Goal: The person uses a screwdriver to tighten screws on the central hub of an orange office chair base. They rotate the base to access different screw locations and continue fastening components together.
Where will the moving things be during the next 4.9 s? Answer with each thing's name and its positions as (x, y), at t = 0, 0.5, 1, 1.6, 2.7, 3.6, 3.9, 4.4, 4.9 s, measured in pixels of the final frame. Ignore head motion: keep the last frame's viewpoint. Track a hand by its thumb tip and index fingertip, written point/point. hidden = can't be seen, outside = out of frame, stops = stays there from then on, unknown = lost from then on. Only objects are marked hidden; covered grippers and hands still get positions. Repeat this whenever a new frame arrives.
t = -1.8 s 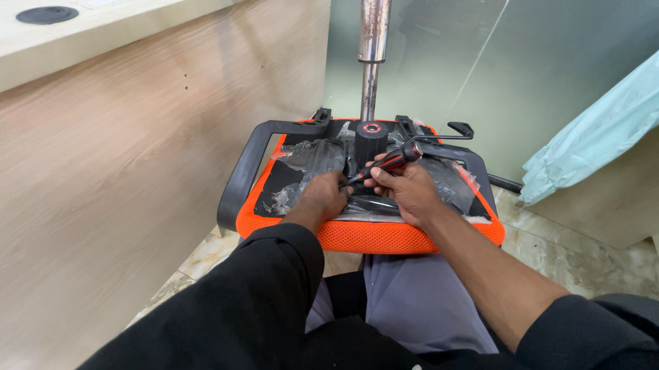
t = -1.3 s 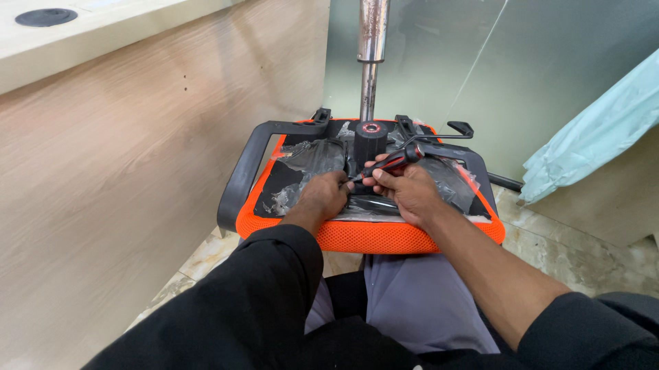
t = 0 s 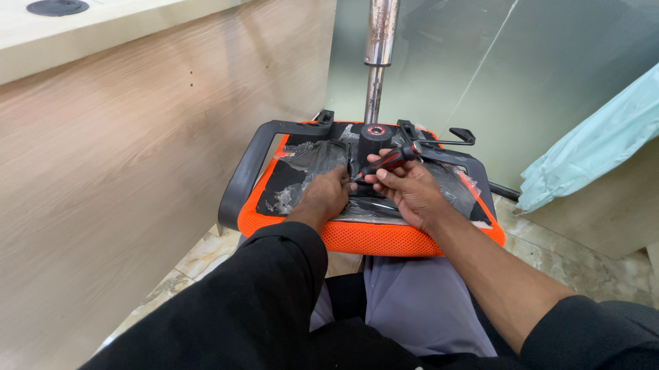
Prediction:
right hand: (384, 172)/(384, 156) (384, 173)/(384, 153) (384, 171)/(384, 153) (383, 173)/(382, 156) (374, 168)/(374, 165) (374, 170)/(379, 167) (376, 170)/(382, 163) stops

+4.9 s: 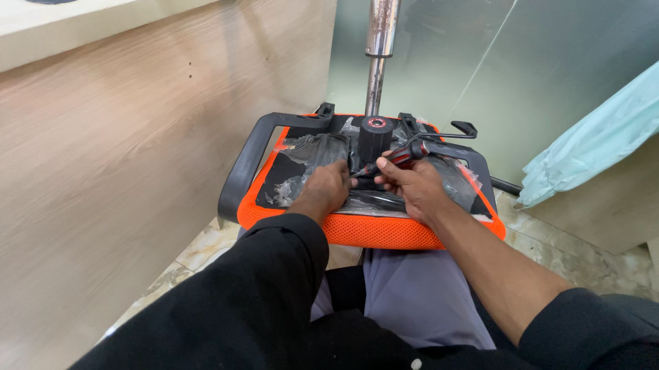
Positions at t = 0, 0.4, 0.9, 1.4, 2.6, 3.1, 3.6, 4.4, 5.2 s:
red and black screwdriver: (393, 159) (393, 159) (396, 161) (393, 162) (512, 12) (511, 9) (486, 35) (402, 149) (391, 149)
left hand: (357, 182)/(345, 176) (355, 184)/(345, 176) (354, 181)/(344, 177) (355, 181)/(346, 174) (360, 194)/(340, 171) (360, 193)/(341, 172) (358, 195)/(340, 175) (345, 196)/(342, 180) (357, 201)/(346, 185)
right hand: (382, 163)/(384, 156) (381, 165)/(384, 160) (379, 166)/(383, 162) (375, 166)/(381, 168) outside outside outside/(493, 4) (390, 152)/(395, 145) (373, 156)/(382, 147)

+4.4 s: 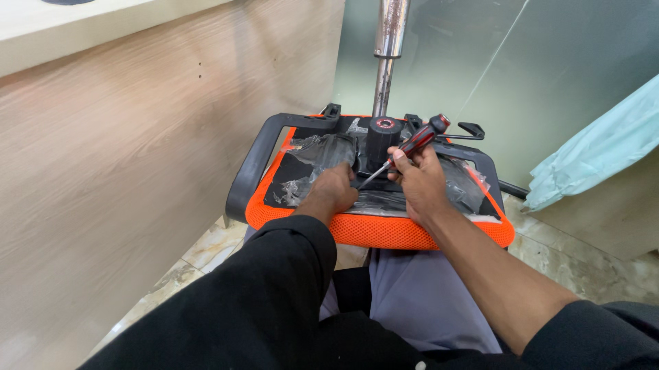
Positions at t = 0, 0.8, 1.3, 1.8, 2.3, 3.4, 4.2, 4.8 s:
left hand: (350, 194)/(348, 178) (363, 200)/(351, 183) (368, 199)/(350, 176) (362, 201)/(355, 177) (365, 193)/(351, 185) (360, 190)/(350, 182) (359, 195)/(348, 187) (354, 194)/(339, 180)
right hand: (396, 151)/(402, 144) (380, 154)/(389, 146) (388, 149)/(401, 146) (393, 146)/(406, 146) (402, 148)/(407, 141) (387, 160)/(403, 148) stops

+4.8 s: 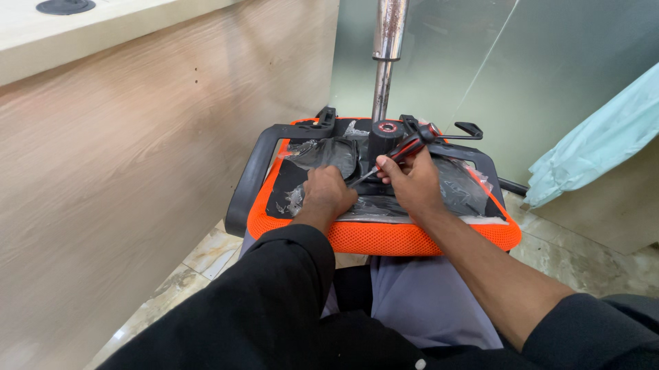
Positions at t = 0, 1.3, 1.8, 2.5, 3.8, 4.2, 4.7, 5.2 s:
red and black screwdriver: (404, 150) (388, 145) (395, 154) stops
left hand: (352, 195)/(337, 181) (354, 182)/(353, 178) (362, 185)/(355, 178) (361, 183)/(352, 178) (364, 189)/(351, 179) stops
right hand: (381, 159)/(393, 146) (387, 162)/(391, 144) (389, 163)/(390, 147) (380, 165)/(386, 160) (384, 163)/(388, 154) (388, 162)/(390, 152) (386, 159)/(393, 153) (382, 164)/(383, 156)

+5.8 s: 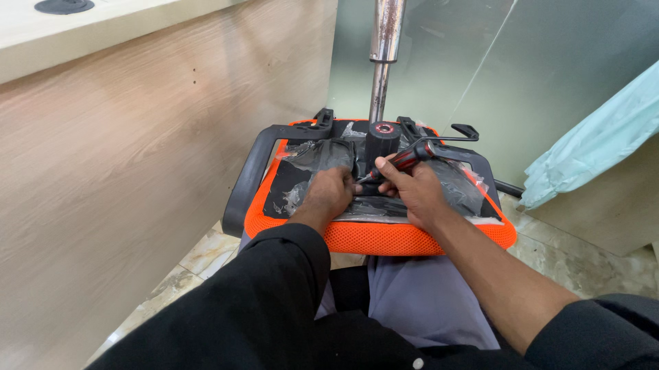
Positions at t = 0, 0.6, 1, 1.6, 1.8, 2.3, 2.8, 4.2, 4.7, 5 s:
right hand: (381, 163)/(381, 164) (385, 165)/(386, 156) (381, 163)/(386, 165) (380, 152)/(385, 158) (388, 159)/(397, 145) (386, 160)/(396, 147) (383, 161)/(395, 152) (384, 163)/(390, 155) stops

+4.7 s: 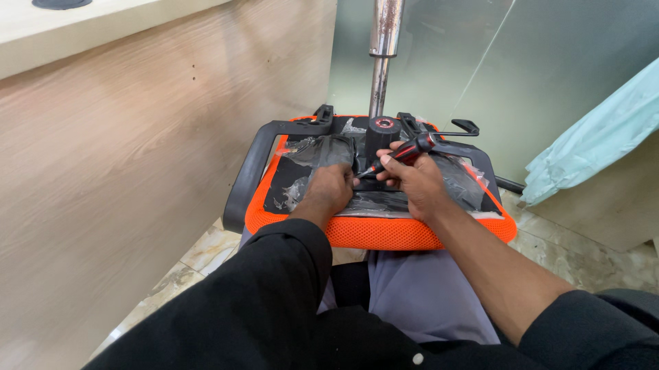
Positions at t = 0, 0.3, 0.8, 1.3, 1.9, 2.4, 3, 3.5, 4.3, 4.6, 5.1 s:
red and black screwdriver: (398, 155) (402, 155) (396, 155) (396, 156) (399, 158) (395, 160) (393, 158) (394, 167) (392, 166) (397, 156) (471, 109)
left hand: (357, 180)/(350, 179) (354, 182)/(351, 179) (359, 190)/(347, 180) (359, 187)/(349, 176) (354, 185)/(350, 177) (360, 185)/(353, 175) (351, 188)/(348, 175) (374, 187)/(348, 174) (356, 185)/(341, 165) (352, 190)/(345, 172) (360, 190)/(352, 154)
right hand: (388, 160)/(393, 150) (387, 157)/(390, 152) (382, 165)/(385, 151) (372, 162)/(376, 167) (376, 162)/(380, 166) (372, 167)/(379, 161) (379, 171)/(379, 155) (361, 171)/(371, 173) (367, 170)/(374, 152) (382, 159)/(392, 155) (458, 123)/(468, 117)

